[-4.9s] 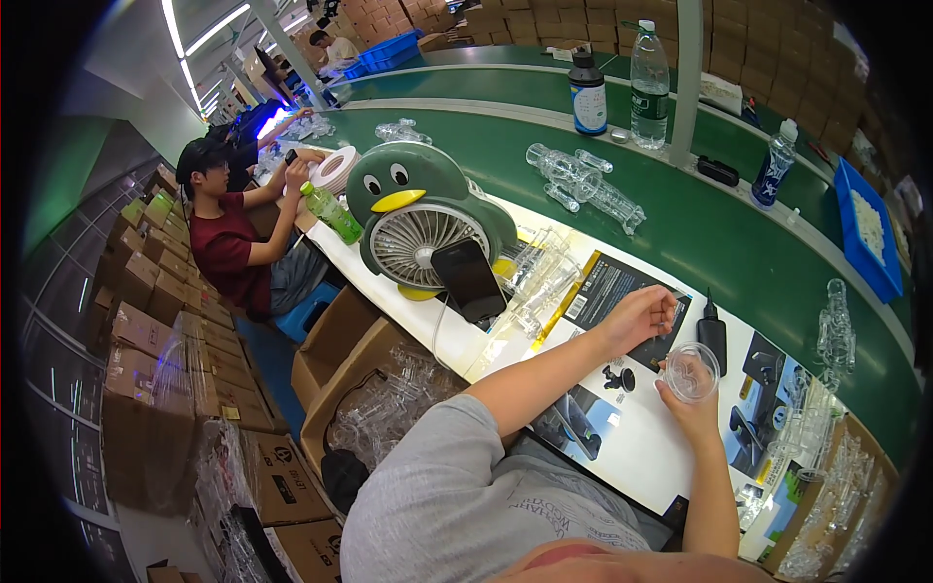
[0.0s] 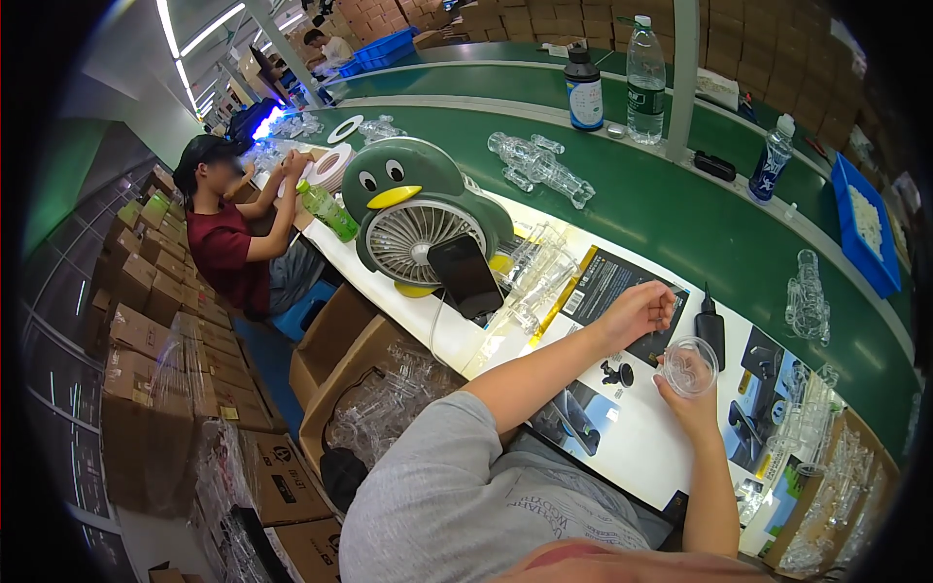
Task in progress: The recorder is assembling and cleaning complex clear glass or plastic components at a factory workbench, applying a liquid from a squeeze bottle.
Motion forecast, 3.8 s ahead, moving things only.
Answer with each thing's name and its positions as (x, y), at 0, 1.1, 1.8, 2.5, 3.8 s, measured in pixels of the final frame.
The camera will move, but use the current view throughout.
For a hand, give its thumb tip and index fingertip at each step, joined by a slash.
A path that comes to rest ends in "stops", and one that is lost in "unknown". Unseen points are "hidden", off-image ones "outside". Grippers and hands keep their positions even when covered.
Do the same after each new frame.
clear plastic figure legs with round rim: (688, 367) (668, 376) (823, 306) (761, 349) (675, 387)
clear plastic figure torso with arms: (806, 299) (806, 299) (796, 286) (758, 296) (656, 283)
right hand: (656, 381)/(671, 358) (648, 384)/(669, 352) (817, 285)/(806, 284) (763, 341)/(755, 322) (668, 380)/(661, 374)

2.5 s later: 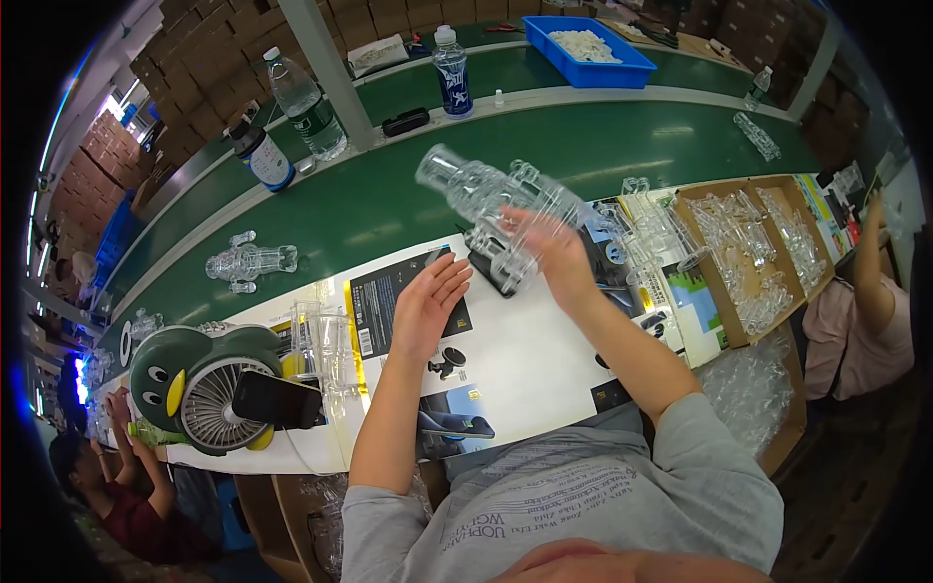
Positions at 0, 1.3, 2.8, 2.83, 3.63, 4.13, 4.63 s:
clear plastic figure legs with round rim: (542, 233) (499, 329) (508, 335) (509, 335) (513, 338) (514, 336) (496, 308)
clear plastic figure torso with arms: (488, 204) (397, 276) (417, 286) (418, 285) (430, 288) (432, 290) (409, 280)
left hand: (426, 273)/(448, 257) (357, 276)/(375, 245) (404, 299)/(405, 255) (405, 299)/(405, 254) (405, 294)/(417, 259) (404, 298)/(415, 260) (373, 277)/(397, 249)
right hand: (536, 226)/(518, 218) (486, 331)/(480, 330) (493, 341)/(490, 335) (492, 341)/(490, 335) (489, 339)/(496, 342) (488, 336)/(499, 343) (499, 340)/(497, 290)

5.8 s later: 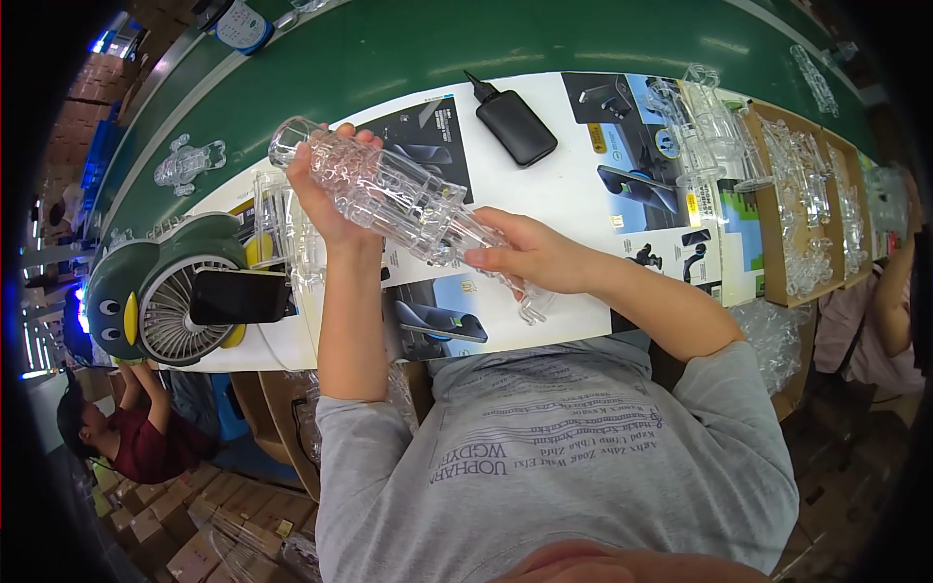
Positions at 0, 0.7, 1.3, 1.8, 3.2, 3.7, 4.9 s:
clear plastic figure legs with round rim: (496, 262) (508, 239) outside (558, 4) stops
clear plastic figure torso with arms: (372, 189) (375, 154) (445, 5) (471, 9) (413, 7) stops
black squeeze bottle: (515, 125) (515, 125) (515, 125) (515, 125) (516, 125) (581, 98) (578, 156)
clear plastic figure legs with round rim: hidden hidden hidden hidden (433, 139) (427, 121) (417, 146)
left hand: (295, 147)/(327, 124) (305, 138)/(352, 105) (368, 112)/(393, 94) (376, 107)/(399, 93) (442, 147)/(403, 118) (443, 155)/(406, 114) (426, 145)/(418, 109)
right hand: (467, 258)/(459, 239) (480, 228)/(483, 194) (557, 32)/outside (598, 22)/outside (532, 113)/(484, 132) (546, 123)/(568, 61) (576, 168)/(560, 117)

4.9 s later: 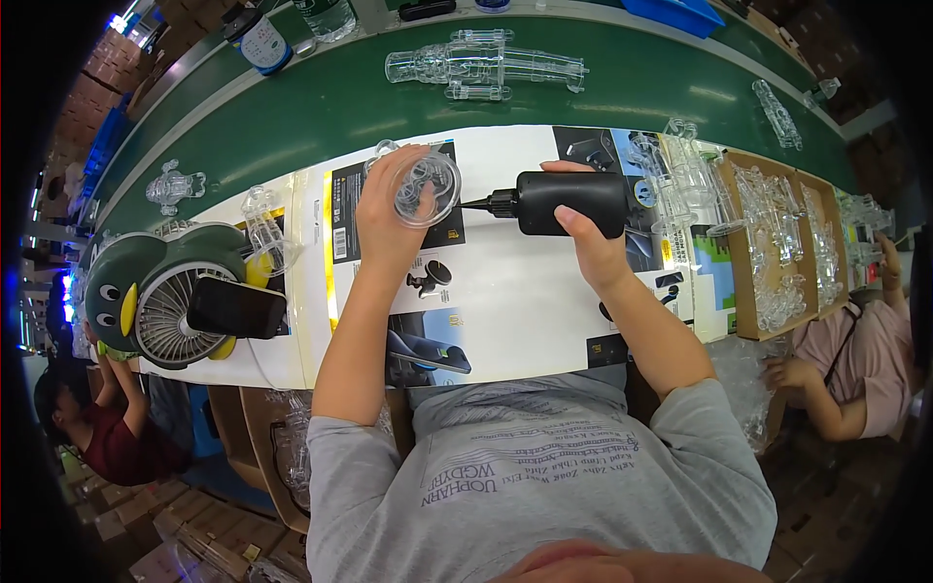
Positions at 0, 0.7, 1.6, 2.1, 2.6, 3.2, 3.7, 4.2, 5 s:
black squeeze bottle: (563, 204) (562, 202) (566, 198) (571, 196) (574, 195) (575, 194) (577, 193) (579, 191) (585, 189)
left hand: (428, 186)/(424, 152) (429, 185)/(425, 152) (430, 184)/(427, 154) (429, 185)/(429, 156) (431, 185)/(433, 155) (431, 188)/(435, 158) (431, 195)/(440, 163) (429, 196)/(435, 166) (425, 196)/(424, 162)
right hand: (561, 214)/(549, 168) (562, 212)/(548, 168) (564, 209)/(552, 164) (568, 206)/(558, 160) (571, 205)/(562, 157) (574, 203)/(565, 154) (575, 202)/(567, 154) (577, 201)/(566, 155) (581, 196)/(572, 152)

